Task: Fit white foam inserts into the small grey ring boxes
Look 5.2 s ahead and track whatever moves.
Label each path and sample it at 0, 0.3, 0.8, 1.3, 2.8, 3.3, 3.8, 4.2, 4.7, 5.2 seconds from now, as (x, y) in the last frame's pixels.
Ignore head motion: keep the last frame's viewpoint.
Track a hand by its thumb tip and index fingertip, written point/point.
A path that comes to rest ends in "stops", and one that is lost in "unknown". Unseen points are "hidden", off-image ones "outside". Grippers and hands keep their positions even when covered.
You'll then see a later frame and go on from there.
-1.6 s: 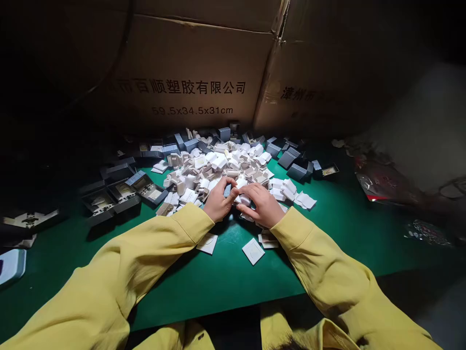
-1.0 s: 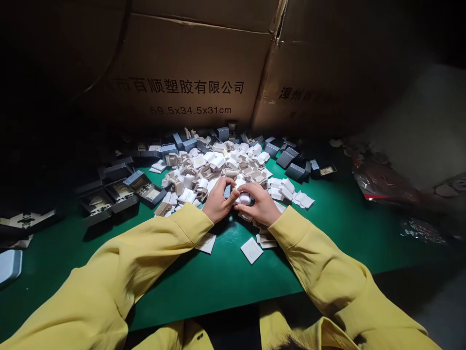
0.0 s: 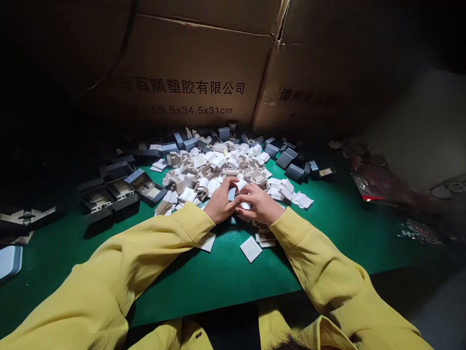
small grey ring box: (232, 194) (232, 194) (231, 193) (226, 188) (224, 188) (222, 179) (231, 189) (236, 195) (229, 189) (238, 191)
left hand: (244, 195)/(239, 183) (245, 196)/(239, 181) (243, 195)/(237, 180) (235, 185)/(230, 178) (215, 173)/(223, 178) (230, 179)/(228, 178) (238, 195)/(240, 183) (245, 201)/(251, 192) (237, 191)/(238, 180) (234, 182)/(235, 186)
right hand: (236, 209)/(234, 205) (236, 211)/(235, 205) (233, 207)/(234, 204) (232, 209)/(233, 206) (233, 206)/(228, 201) (241, 197)/(236, 195) (240, 197)/(240, 191) (243, 199)/(235, 195) (238, 197)/(237, 189) (251, 187)/(246, 181)

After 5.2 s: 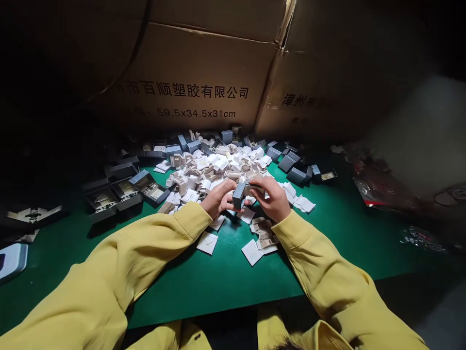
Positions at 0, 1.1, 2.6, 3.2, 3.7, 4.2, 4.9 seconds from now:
small grey ring box: (240, 193) (254, 199) (279, 159) (269, 165) stops
small grey ring box: (154, 157) (154, 157) (154, 157) (154, 157) (144, 153) (173, 137) (243, 185)
left hand: (237, 184)/(237, 189) (246, 212)/(252, 186) (284, 165)/(282, 153) (256, 165)/(258, 151) (165, 163)/(158, 152) (147, 116)/(167, 127) (221, 165)/(234, 177)
right hand: (253, 190)/(249, 184) (248, 203)/(254, 202) (279, 191)/(272, 185) (265, 188)/(263, 184) (262, 190)/(260, 186) (263, 192)/(260, 186) (267, 179)/(266, 175)

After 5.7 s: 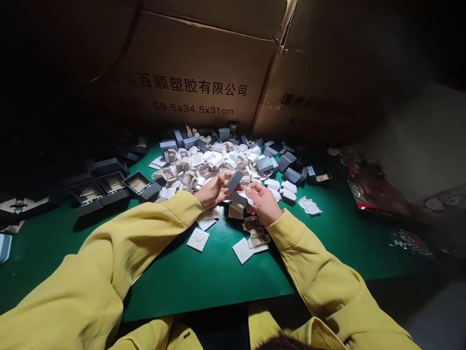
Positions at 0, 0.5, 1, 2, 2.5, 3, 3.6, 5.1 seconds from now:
small grey ring box: (237, 189) (241, 184) (240, 189) (229, 181) (228, 181) (221, 177) stops
white foam ring insert: (248, 197) (243, 200) (242, 198) (229, 190) (228, 190) (222, 185) stops
left hand: (224, 177)/(238, 178) (234, 183)/(240, 173) (236, 187)/(243, 177) (230, 185)/(231, 170) (231, 184)/(232, 171) (225, 179)/(224, 168) stops
right hand: (245, 186)/(249, 191) (240, 195)/(240, 193) (247, 192)/(244, 192) (252, 191)/(241, 193) (236, 196)/(237, 204) (239, 201)/(242, 209) (242, 202)/(241, 205) (266, 197)/(254, 191)

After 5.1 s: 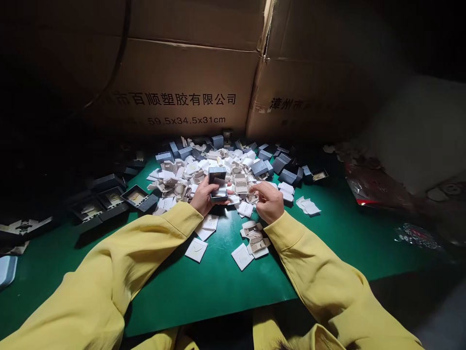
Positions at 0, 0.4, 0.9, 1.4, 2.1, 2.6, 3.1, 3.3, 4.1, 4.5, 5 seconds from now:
small grey ring box: (218, 185) (231, 193) (237, 196) (239, 197) (237, 198) (235, 196) (239, 200) (239, 199) (236, 199) (234, 197) (215, 187)
white foam ring insert: (219, 193) (231, 199) (236, 206) hidden hidden hidden hidden hidden hidden hidden hidden
small white insert piece: (254, 192) (247, 208) hidden hidden hidden (242, 197) hidden hidden hidden hidden hidden
left hand: (221, 187)/(221, 176) (231, 189)/(232, 183) (237, 193)/(240, 190) (242, 202)/(243, 190) (242, 206)/(242, 189) (236, 192)/(240, 186) (240, 204)/(243, 192) (239, 209)/(243, 193) (238, 204)/(239, 192) (236, 196)/(238, 190) (215, 183)/(220, 180)
right hand: (262, 201)/(249, 195) (255, 200)/(245, 203) (238, 195)/(238, 196) (240, 199)/(235, 195) (239, 201)/(232, 199) (248, 192)/(246, 190) (242, 197)/(238, 196) (239, 201)/(233, 196) (236, 200)/(241, 204) (239, 200)/(235, 197) (237, 210)/(232, 202)

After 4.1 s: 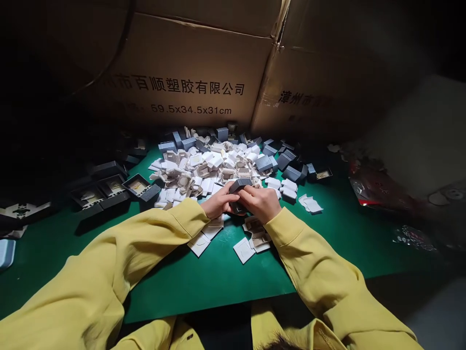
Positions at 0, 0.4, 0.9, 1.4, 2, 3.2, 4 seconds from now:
small grey ring box: (240, 193) (237, 191) (218, 180) (216, 177) (219, 179) (236, 194) (238, 193)
flat white square pad: hidden hidden (210, 229) (210, 229) (236, 194) (243, 187) (240, 189)
left hand: (241, 198)/(243, 186) (240, 190)/(242, 184) (219, 176)/(223, 174) (217, 174)/(223, 172) (221, 176)/(224, 172) (239, 192)/(243, 185) (236, 186)/(243, 185)
right hand: (239, 195)/(244, 199) (243, 194)/(238, 192) (239, 205)/(235, 196) (218, 244)/(211, 222) (233, 203)/(227, 200) (251, 192)/(246, 186) (246, 192)/(241, 189)

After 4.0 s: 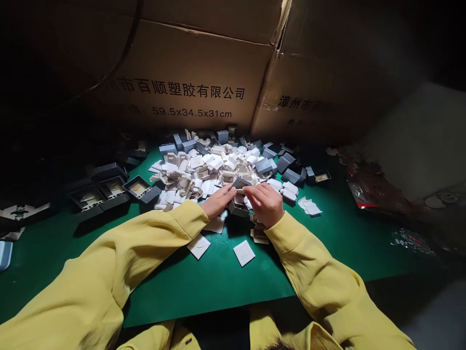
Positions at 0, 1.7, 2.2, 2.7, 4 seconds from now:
small grey ring box: (239, 195) (241, 199) (235, 202) hidden (224, 189)
flat white square pad: (241, 192) hidden hidden hidden (224, 180)
left hand: (237, 188)/(243, 188) (242, 198)/(246, 192) (241, 199)/(243, 193) unknown
right hand: (247, 194)/(242, 191) (251, 190)/(247, 184) (245, 197)/(240, 187) (249, 194)/(247, 190) (254, 186)/(255, 173)

